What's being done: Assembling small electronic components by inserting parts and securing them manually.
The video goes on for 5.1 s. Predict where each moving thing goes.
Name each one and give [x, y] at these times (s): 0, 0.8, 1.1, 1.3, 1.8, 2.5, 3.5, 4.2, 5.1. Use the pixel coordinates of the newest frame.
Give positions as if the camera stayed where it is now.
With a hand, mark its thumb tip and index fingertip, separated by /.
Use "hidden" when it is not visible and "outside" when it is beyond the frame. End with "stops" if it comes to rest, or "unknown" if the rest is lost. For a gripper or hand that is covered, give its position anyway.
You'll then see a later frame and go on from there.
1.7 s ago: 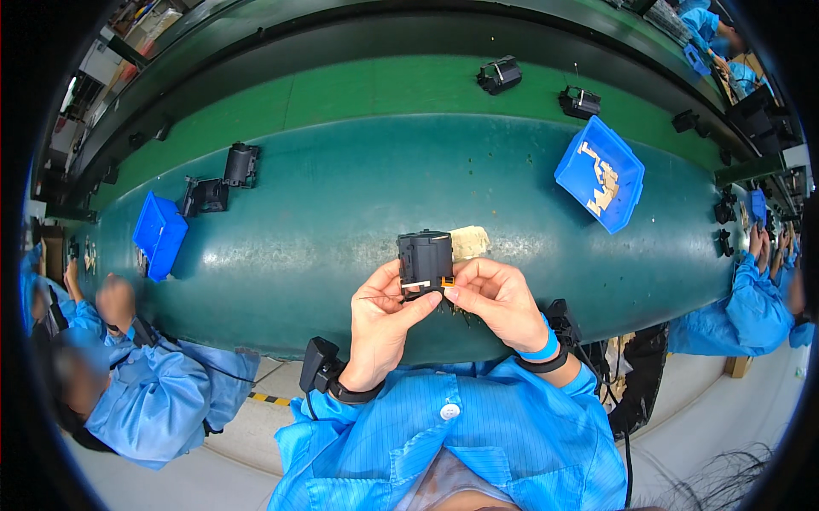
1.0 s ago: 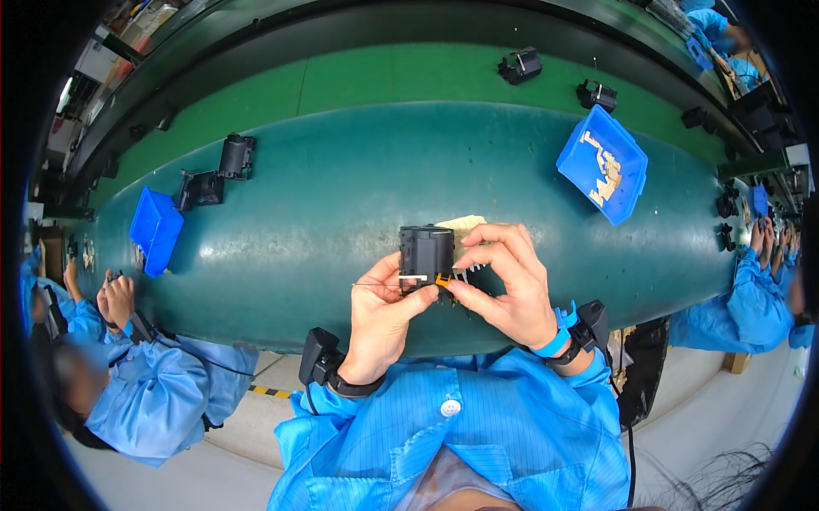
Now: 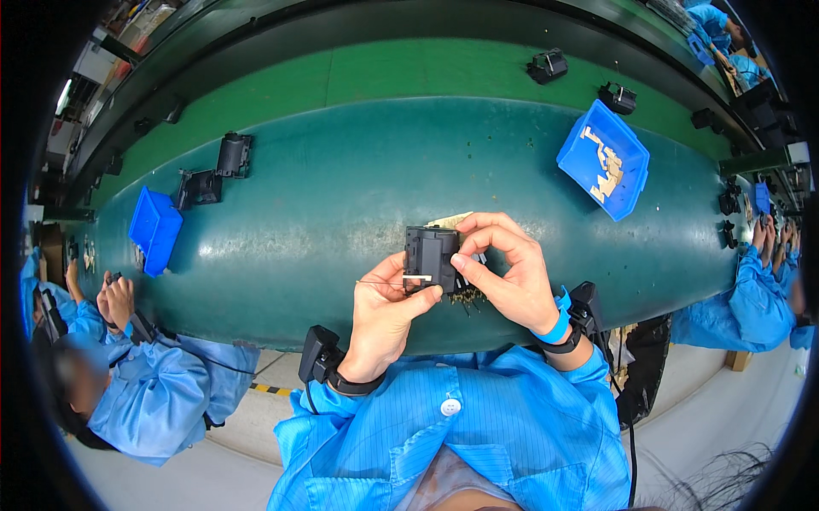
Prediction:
black plastic housing: [431, 259] [434, 260] [435, 259] [436, 260] [445, 265] [424, 245] [439, 254] [449, 269] [465, 249]
flex antenna with thin wire and white label: [426, 277] [430, 279] [432, 278] [433, 279] [438, 288] [448, 241] [452, 271] [450, 278] [471, 258]
left hand: [439, 292]/[429, 249] [443, 291]/[432, 250] [442, 293]/[434, 251] [443, 292]/[435, 251] [448, 301]/[443, 260] [424, 257]/[427, 237] [443, 280]/[444, 262] [435, 274]/[445, 262] [439, 274]/[453, 262]
right hand: [458, 261]/[464, 254] [460, 260]/[467, 254] [462, 260]/[468, 255] [462, 259]/[469, 258] [456, 278]/[465, 217] [476, 268]/[480, 257] [461, 274]/[468, 262] [468, 284]/[470, 278] [478, 307]/[474, 242]

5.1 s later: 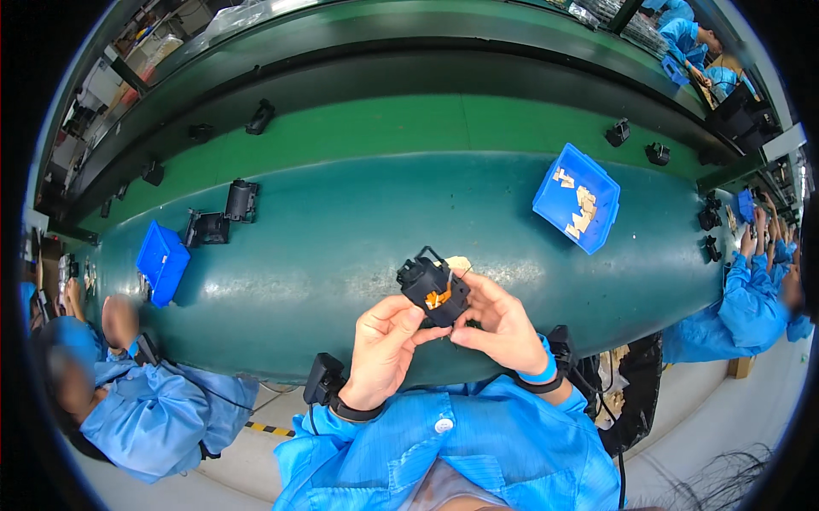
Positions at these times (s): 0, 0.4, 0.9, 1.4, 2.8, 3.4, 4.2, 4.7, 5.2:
black plastic housing: [434, 289] [431, 293] [426, 296] [439, 307] [439, 313] [449, 313] [455, 315] [456, 315] [453, 321]
flex antenna with thin wire and white label: [440, 296] [438, 301] [426, 311] [429, 302] [420, 312] [436, 317] [448, 319] [447, 319] [443, 325]
left hand: [411, 311]/[424, 300] [422, 321]/[400, 282] [410, 315]/[395, 292] [408, 318]/[404, 296] [413, 320]/[415, 311] [428, 334]/[431, 311] [435, 338]/[436, 316] [437, 338]/[436, 315] [430, 340]/[431, 323]
right hand: [448, 339]/[444, 283] [433, 330]/[438, 271] [428, 331]/[440, 271] [448, 340]/[440, 280] [453, 338]/[439, 287] [449, 341]/[447, 285] [450, 329]/[445, 295] [451, 328]/[444, 298] [449, 334]/[441, 306]

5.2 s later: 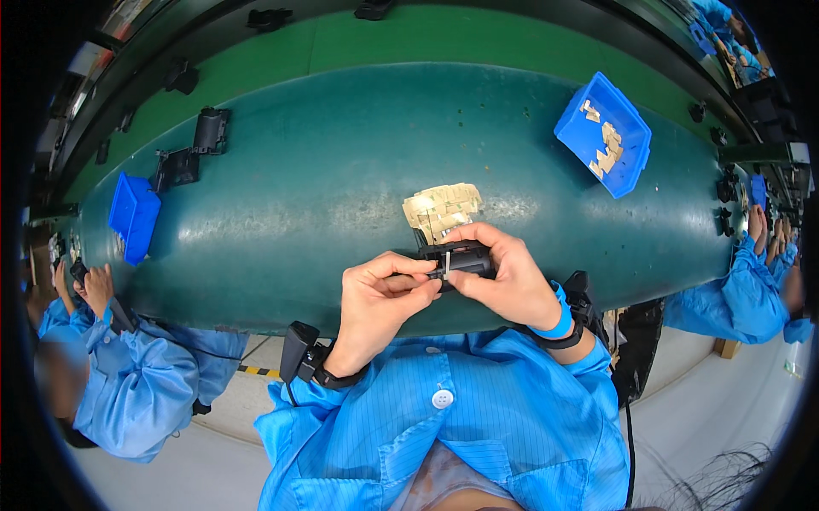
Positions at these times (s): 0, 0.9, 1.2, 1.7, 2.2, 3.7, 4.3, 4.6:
black plastic housing: [459, 263] [458, 266] [463, 259] [462, 262] [457, 261] [425, 34] [465, 31] [465, 31]
black plastic housing: [269, 19] [269, 19] [269, 19] [269, 19] [269, 19] [269, 19] outside [356, 145]
flex antenna with thin wire and white label: [447, 267] [447, 270] [451, 259] [451, 262] [445, 257] [417, 30] [459, 28] [459, 28]
left hand: [431, 284]/[433, 264] [430, 277]/[435, 267] [427, 257]/[437, 246] [421, 265]/[431, 250] [418, 258]/[427, 243] [315, 33]/[318, 21] [338, 29]/[347, 3] [342, 183]/[366, 141]
right hand: [455, 279]/[446, 244] [459, 269]/[446, 244] [474, 255]/[456, 226] unknown

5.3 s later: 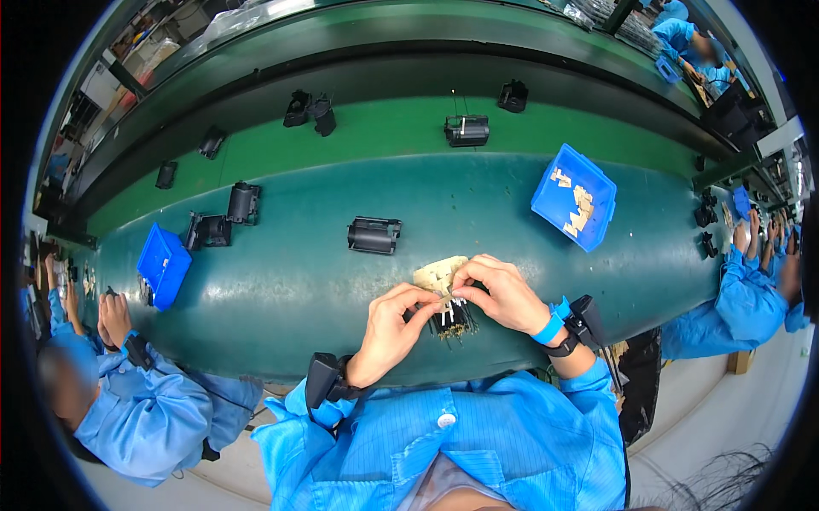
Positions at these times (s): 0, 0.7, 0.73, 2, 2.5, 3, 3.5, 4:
black plastic housing: [374, 235] [374, 235] [374, 235] [374, 235] [374, 235] [374, 235] [391, 314] [404, 282]
flex antenna with thin wire and white label: [448, 304] [435, 302] [435, 302] [395, 313] [389, 309] [452, 280] [412, 343] [408, 302]
left hand: [439, 309]/[436, 297] [430, 308]/[432, 301] [430, 309]/[432, 302] [396, 355]/[403, 342] [402, 359]/[404, 343] [328, 258]/[330, 235] [400, 322]/[418, 297] [392, 304]/[404, 289]
right hand: [460, 294]/[461, 283] [449, 311]/[447, 298] [449, 311]/[447, 299] [417, 327]/[417, 324] [411, 326]/[410, 319] [466, 286]/[464, 281] [423, 343]/[422, 334] [432, 306]/[427, 302]

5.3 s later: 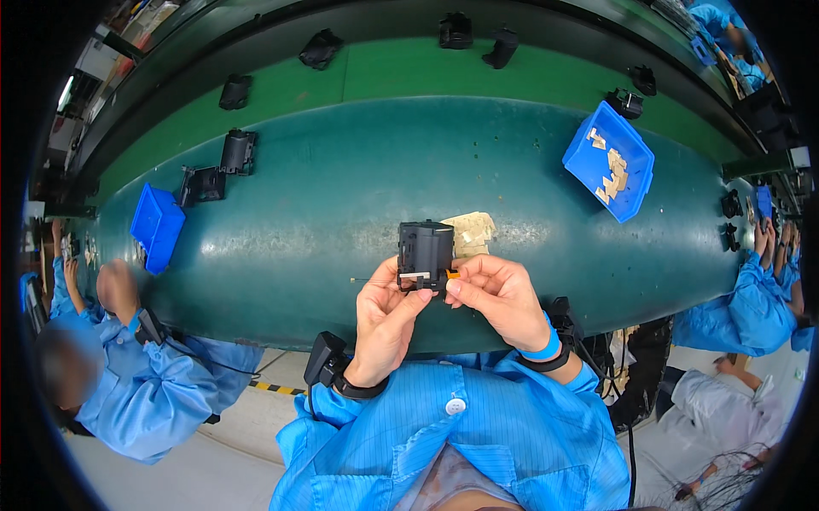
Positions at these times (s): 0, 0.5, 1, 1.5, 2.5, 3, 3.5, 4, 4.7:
black plastic housing: [425, 255] [426, 256] [427, 256] [428, 256] [428, 258] [433, 262] [438, 263] stops
left hand: [430, 290]/[423, 256] [435, 292]/[425, 254] [437, 289]/[427, 254] [437, 288]/[428, 255] [437, 291]/[429, 258] [440, 294]/[434, 262] [443, 295]/[437, 262] [448, 296]/[440, 265] [447, 298]/[441, 268]
right hand: [454, 285]/[453, 284] [453, 285]/[452, 283] [454, 284]/[453, 282] [453, 285]/[452, 284] [452, 286]/[451, 286] [468, 286]/[478, 272] [466, 278]/[476, 266] [468, 271]/[473, 264] [467, 269]/[472, 263]

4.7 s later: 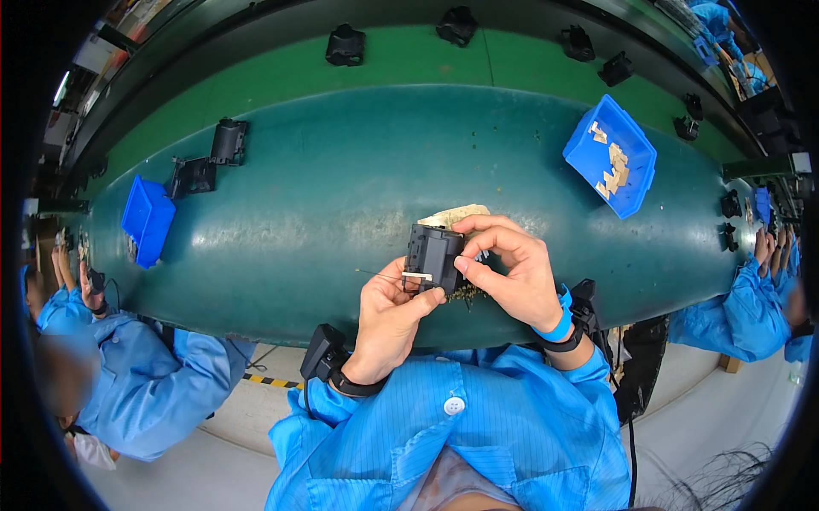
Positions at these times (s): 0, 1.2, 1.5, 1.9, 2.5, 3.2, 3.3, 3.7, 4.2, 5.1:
black plastic housing: [435, 259] [433, 263] [432, 263] [432, 264] [433, 265] [434, 267] [434, 267] [437, 267] [432, 280] [427, 244]
flex antenna with thin wire and white label: [426, 276] [426, 280] [424, 280] [423, 281] [423, 282] [424, 283] [424, 283] [421, 284] [419, 288] [425, 226]
left hand: [441, 294]/[435, 262] [441, 294]/[435, 263] [438, 295]/[433, 264] [438, 294]/[433, 264] [438, 295]/[432, 266] [437, 298]/[434, 269] [437, 298]/[434, 268] [437, 302]/[436, 273] [423, 308]/[433, 274] [418, 266]/[423, 249]
right hand: [462, 264]/[467, 257] [460, 265]/[465, 260] [459, 265]/[463, 260] [458, 265]/[463, 261] [458, 267]/[462, 262] [457, 271]/[464, 268] [457, 270]/[465, 269] [440, 277]/[444, 225] [452, 269]/[445, 230] [451, 278]/[453, 247]

